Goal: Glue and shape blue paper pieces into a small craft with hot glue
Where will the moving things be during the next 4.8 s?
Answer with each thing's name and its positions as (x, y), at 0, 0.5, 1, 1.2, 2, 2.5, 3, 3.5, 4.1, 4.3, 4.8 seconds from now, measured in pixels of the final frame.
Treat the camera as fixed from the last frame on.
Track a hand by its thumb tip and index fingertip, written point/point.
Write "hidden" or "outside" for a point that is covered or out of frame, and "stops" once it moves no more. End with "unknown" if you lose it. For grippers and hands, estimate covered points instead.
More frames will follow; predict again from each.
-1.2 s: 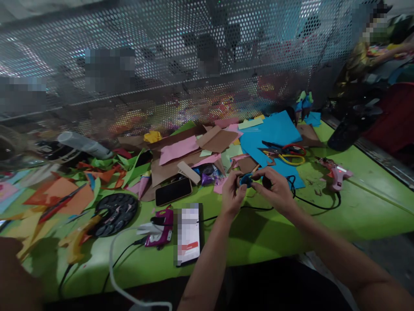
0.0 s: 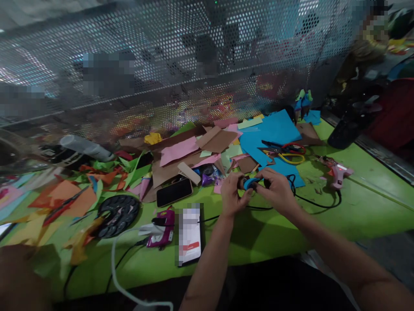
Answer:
left hand: (251, 189)/(246, 178) (252, 189)/(247, 178) (248, 188)/(243, 177) (248, 188)/(242, 177) (249, 189)/(244, 178) (253, 192)/(245, 179) (258, 196)/(247, 180) (257, 196)/(248, 181) (252, 193)/(244, 179) stops
right hand: (254, 182)/(255, 185) (256, 183)/(254, 181) (255, 179)/(255, 181) (254, 180)/(254, 181) (251, 184)/(252, 184) (255, 183)/(256, 185) (263, 188)/(257, 186) (262, 184)/(257, 184) (254, 186)/(251, 185) stops

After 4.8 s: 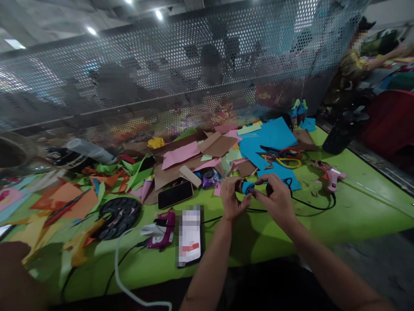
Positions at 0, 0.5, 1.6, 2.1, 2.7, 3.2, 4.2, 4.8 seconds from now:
small blue paper craft with sticks: (247, 187) (248, 186) (252, 190) (248, 189) (252, 192) (255, 195) (256, 194) (259, 195)
left hand: (250, 193)/(242, 181) (251, 193)/(243, 181) (255, 198)/(248, 185) (251, 196)/(246, 182) (255, 199)/(249, 185) (258, 207)/(251, 187) (260, 207)/(252, 187) (262, 208)/(255, 186)
right hand: (253, 189)/(257, 185) (255, 189)/(252, 185) (258, 184)/(252, 184) (256, 185)/(252, 185) (259, 186)/(253, 185) stops

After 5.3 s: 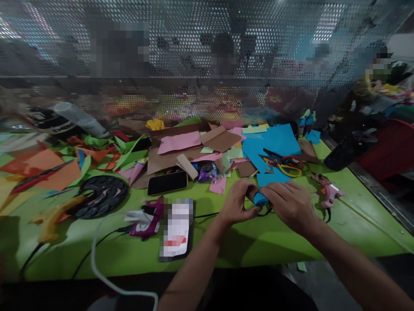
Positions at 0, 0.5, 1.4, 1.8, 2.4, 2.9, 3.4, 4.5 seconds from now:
small blue paper craft with sticks: (260, 198) (261, 197) (263, 198) (264, 198) (262, 198) (259, 194) (253, 185) (244, 179)
left hand: (263, 209)/(257, 191) (264, 207)/(258, 190) (265, 209)/(258, 192) (266, 209)/(259, 193) (264, 208)/(259, 192) (261, 202)/(257, 190) (251, 190)/(254, 187) (240, 181)/(244, 176)
right hand: (268, 194)/(261, 192) (268, 192)/(261, 191) (269, 189)/(264, 192) (270, 187)/(261, 189) (271, 188)/(262, 192) (266, 184)/(261, 181) (261, 191)/(257, 191) (261, 184)/(261, 186)

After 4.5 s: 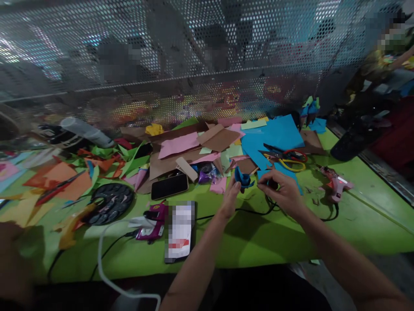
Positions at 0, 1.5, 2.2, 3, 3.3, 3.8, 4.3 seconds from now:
small blue paper craft with sticks: (243, 178) (255, 188) (255, 191) (253, 191) (253, 191) (251, 188) (247, 183)
left hand: (238, 181)/(243, 175) (260, 198)/(251, 179) (262, 210)/(250, 180) (262, 201)/(252, 182) (263, 201)/(253, 183) (257, 195)/(250, 181) (245, 185)/(246, 180)
right hand: (259, 184)/(259, 186) (263, 186)/(262, 190) (258, 190)/(259, 193) (258, 188)/(259, 190) (261, 187)/(260, 190) (259, 186)/(259, 189) (258, 191)/(251, 190)

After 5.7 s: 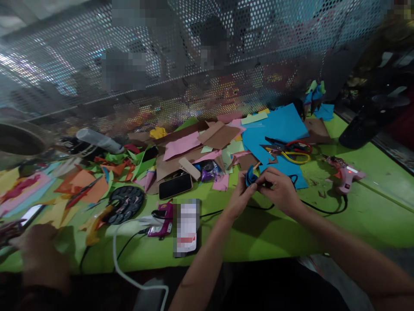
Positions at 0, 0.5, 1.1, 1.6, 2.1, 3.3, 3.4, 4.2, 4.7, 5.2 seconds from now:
small blue paper craft with sticks: (252, 177) (247, 177) (246, 178) (250, 186) (251, 189) (252, 191) (253, 191) (258, 192) stops
left hand: (255, 184)/(253, 178) (249, 183)/(250, 175) (248, 185)/(247, 175) (255, 191)/(252, 178) (255, 192)/(252, 179) (253, 195)/(253, 184) (253, 195)/(253, 183) (258, 196)/(256, 185) stops
right hand: (257, 184)/(258, 188) (257, 182)/(256, 182) (258, 181)/(258, 182) (259, 183)/(260, 186) (258, 185)/(259, 187) (259, 185)/(259, 187) (260, 185)/(259, 184) (263, 188)/(260, 188) (265, 190)/(262, 191) (263, 185)/(259, 185)

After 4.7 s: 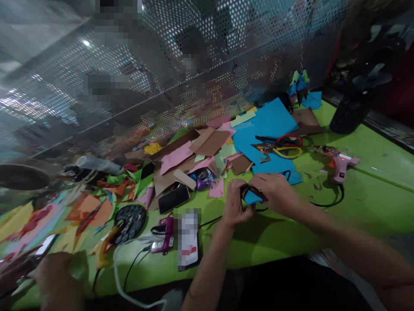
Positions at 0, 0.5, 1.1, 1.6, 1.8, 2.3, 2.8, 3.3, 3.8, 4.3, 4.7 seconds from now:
small blue paper craft with sticks: (252, 196) (249, 194) (249, 194) (241, 188) (242, 188) (240, 183) (239, 180) (245, 184) (248, 183) (242, 177) (244, 176)
left hand: (254, 201)/(249, 188) (253, 198)/(247, 187) (254, 198)/(248, 186) (247, 194)/(243, 183) (246, 194)/(243, 182) (243, 190)/(240, 175) (242, 187)/(242, 173) (251, 186)/(250, 178) (254, 189)/(252, 184) (242, 181)/(243, 172) (245, 184)/(248, 176)
right hand: (258, 192)/(255, 193) (255, 187)/(251, 188) (255, 187)/(249, 186) (250, 183)/(249, 184) (251, 182)/(250, 186) (254, 183)/(246, 184) (250, 184)/(247, 186) (250, 184)/(244, 182) (251, 180)/(246, 178) (249, 183)/(245, 183) (250, 184)/(248, 187)

